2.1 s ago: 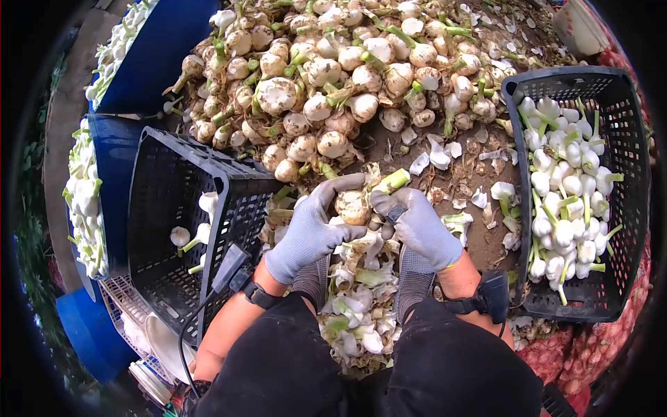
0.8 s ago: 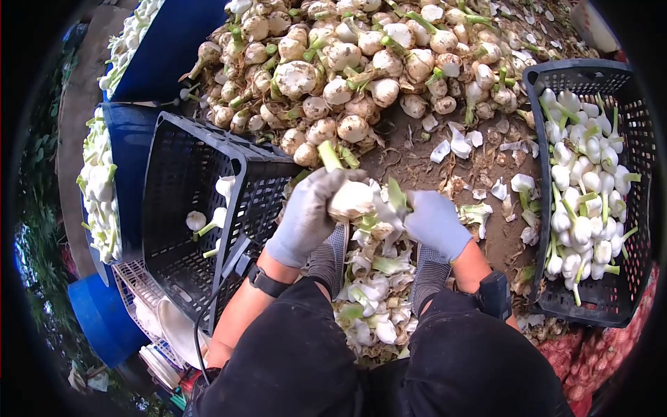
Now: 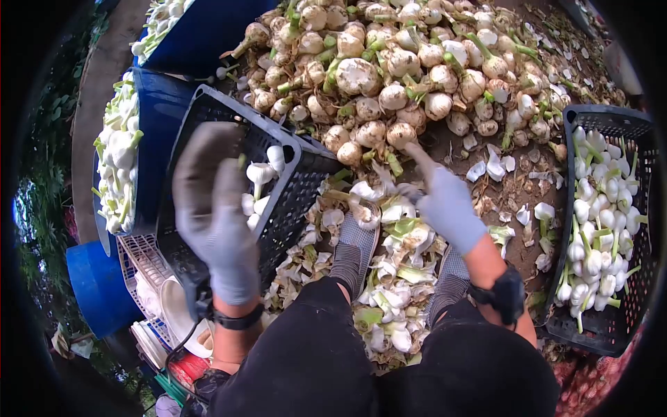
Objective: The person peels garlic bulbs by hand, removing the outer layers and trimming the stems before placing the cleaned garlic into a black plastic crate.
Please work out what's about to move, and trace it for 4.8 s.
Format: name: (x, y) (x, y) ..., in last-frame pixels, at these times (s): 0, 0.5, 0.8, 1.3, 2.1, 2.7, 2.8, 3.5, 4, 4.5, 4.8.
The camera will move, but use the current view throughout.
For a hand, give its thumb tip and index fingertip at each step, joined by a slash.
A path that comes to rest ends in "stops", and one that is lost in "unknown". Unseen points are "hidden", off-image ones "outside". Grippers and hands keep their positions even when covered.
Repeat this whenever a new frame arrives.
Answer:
garlic bulb with green stem: (281, 163) (236, 177) stops
large garlic bulb with green stem: (371, 133) (403, 199) (404, 205) (406, 201) (388, 194) (380, 186) (366, 187) (374, 195) hidden hidden hidden
left hand: (229, 163)/(215, 128) (411, 228)/(408, 178) (417, 230)/(416, 188) (410, 201)/(418, 177) (410, 214)/(398, 168) (356, 178)/(382, 150) (342, 182)/(362, 152) (354, 212)/(368, 190) (227, 183)/(180, 139) (390, 162)/(405, 139) (377, 173)/(385, 163)
right hand: (411, 191)/(413, 152) (434, 192)/(421, 187) (435, 195)/(425, 206) (438, 202)/(436, 205) (457, 194)/(449, 179) (560, 206)/(549, 184) (531, 204)/(528, 177) (401, 194)/(404, 186) (409, 231)/(404, 220) (430, 200)/(430, 178) (430, 199)/(429, 171)

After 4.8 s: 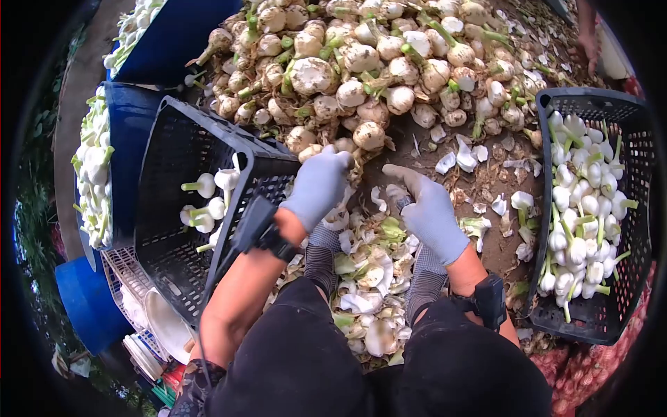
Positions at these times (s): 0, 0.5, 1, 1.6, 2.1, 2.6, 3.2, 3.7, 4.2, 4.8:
small garlic bulb: (344, 165) (388, 195) (383, 196) (375, 190) (373, 204) (375, 188) (376, 180) (381, 196) (398, 193) hidden
left hand: (339, 172)/(347, 161) (403, 215)/(398, 170) (395, 220)/(390, 177) (396, 205)/(386, 169) (378, 197)/(377, 189) (367, 177)/(367, 175) (360, 162)/(378, 169) (369, 172)/(376, 183) (381, 178)/(393, 186) (339, 157)/(347, 138)
right hand: (393, 196)/(390, 167) (405, 185)/(394, 187) (404, 189)/(394, 195) (398, 193)/(390, 188) (405, 212)/(399, 200) (399, 225)/(414, 182) (418, 195)/(412, 170) (469, 166)/(464, 160) (445, 171)/(442, 160) (421, 207)/(411, 198)

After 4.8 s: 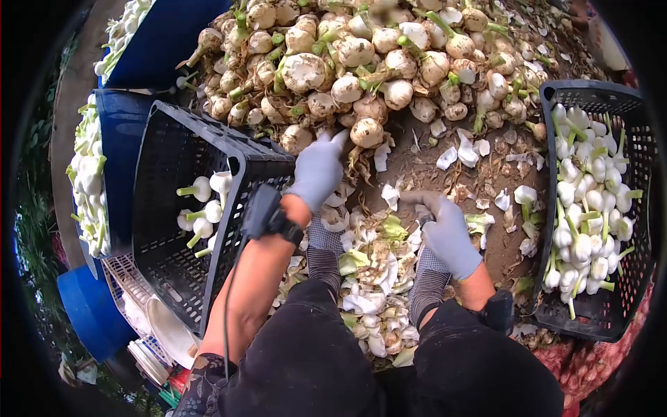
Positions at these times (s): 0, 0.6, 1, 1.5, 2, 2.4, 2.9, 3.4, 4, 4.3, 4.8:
garlic bulb with dry stem: (336, 141) (391, 206) (384, 198) (377, 190) (380, 192) (390, 211) (619, 192) hidden hidden hidden hidden
garlic bulb with pale stem: (320, 162) (320, 162) (320, 162) (320, 162) (320, 162) (320, 162) (313, 162) (375, 193) (389, 196) (396, 200) (403, 203)
left hand: (336, 156)/(344, 136) (399, 225)/(387, 180) (395, 223)/(381, 181) (356, 170)/(396, 169) (372, 191)/(387, 180) (398, 236)/(395, 182) (312, 173)/(313, 145) (372, 187)/(373, 177) (398, 196)/(392, 165) (412, 225)/(405, 176) (411, 223)/(408, 173)
right hand: (423, 206)/(412, 196) (405, 196)/(395, 196) (406, 196)/(395, 206) (402, 201)/(410, 195) (400, 209)/(391, 196) (480, 165)/(492, 146) (600, 226)/(573, 152) (402, 211)/(399, 173) (425, 211)/(419, 193) (421, 211)/(407, 204) (426, 194)/(415, 203)

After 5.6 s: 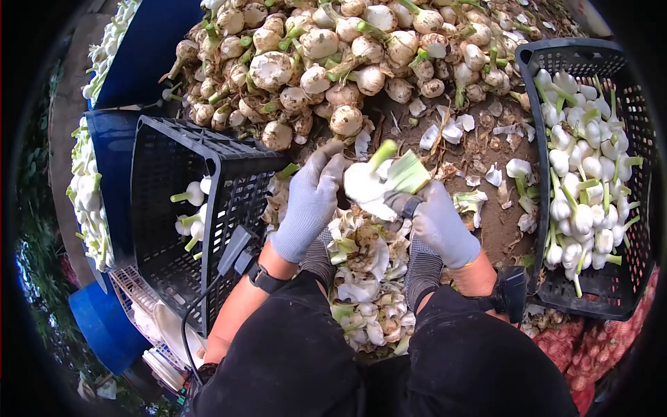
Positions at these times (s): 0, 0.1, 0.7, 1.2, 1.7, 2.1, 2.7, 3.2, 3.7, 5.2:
garlic bulb with pale stem: (362, 181) (361, 185) (474, 104) hidden hidden hidden hidden hidden hidden hidden
small garlic bulb: hidden hidden hidden (407, 90) (385, 175) (376, 171) (373, 168) (355, 148) hidden hidden
garlic bulb with long stem: hidden hidden hidden hidden hidden hidden hidden hidden (501, 78) (411, 156)
left hand: (348, 170)/(354, 152) (356, 166)/(360, 151) (336, 52)/(364, 32) (386, 139)/(384, 125) (394, 196)/(394, 151) (371, 159)/(379, 136) (378, 161)/(369, 134) (325, 128)/(354, 126) (392, 116)/(396, 107) (340, 171)/(349, 161)
right hand: (389, 190)/(381, 186) (386, 195)/(379, 188) (393, 242)/(377, 218) (419, 117)/(407, 98) (399, 167)/(391, 182) (403, 178)/(398, 170) (395, 181)/(386, 172) (395, 280)/(368, 271) (481, 103)/(488, 76) (438, 145)/(412, 142)

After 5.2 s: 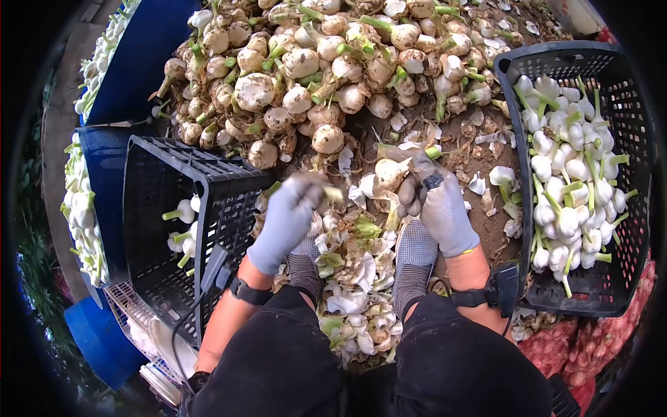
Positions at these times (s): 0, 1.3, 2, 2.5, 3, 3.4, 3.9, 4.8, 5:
garlic bulb with long stem: (390, 173) (353, 190) (351, 184) (351, 184) (373, 203) (362, 199) (633, 226) hidden hidden
left hand: (322, 189)/(331, 179) (362, 208)/(363, 176) (345, 188)/(350, 166) (336, 166)/(354, 169) (377, 221)/(374, 192) (347, 184)/(363, 168) (402, 166)/(399, 134) (358, 204)/(359, 190) (326, 144)/(318, 110)
right hand: (415, 161)/(391, 159) (370, 194)/(366, 195) (380, 195)/(378, 177) (374, 202)/(368, 194) (410, 182)/(395, 162) (392, 198)/(385, 184) (397, 182)/(398, 144) (369, 62)/(367, 34) (388, 36)/(375, 24)

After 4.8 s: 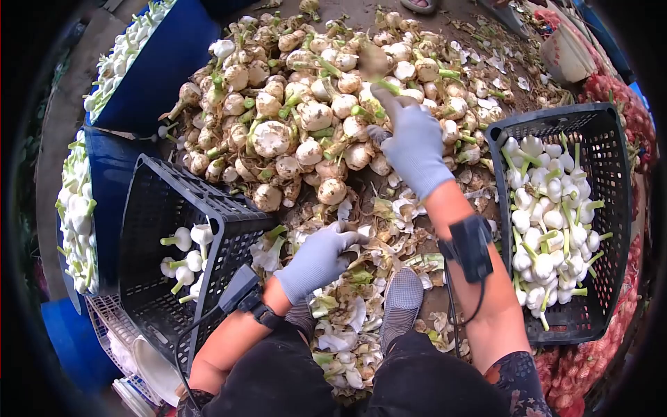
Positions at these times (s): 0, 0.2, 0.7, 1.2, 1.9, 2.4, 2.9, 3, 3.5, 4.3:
garlic bulb with green stem: hidden (384, 99) (347, 227) (347, 239) (347, 260) (571, 262) hidden hidden hidden hidden
large dirty garlic bulb: hidden hidden hidden hidden (417, 180) (417, 180) (379, 205) (370, 221) (352, 241) (330, 243)
left hand: (359, 254)/(360, 242) (339, 201)/(335, 170) (364, 248)/(350, 202) (335, 229)/(357, 209) (354, 248)/(359, 233) (358, 143)/(400, 115) (372, 240)/(361, 189) (375, 249)/(361, 197) (339, 233)/(357, 218) (333, 239)/(337, 228)
right hand: (381, 128)/(382, 101) (401, 107)/(391, 95) (370, 220)/(365, 221) (370, 240)/(365, 219) (395, 242)/(392, 232) (366, 265)/(361, 250) (408, 202)/(400, 189) (397, 223)/(387, 212) (386, 240)/(385, 235) (388, 252)/(382, 242)

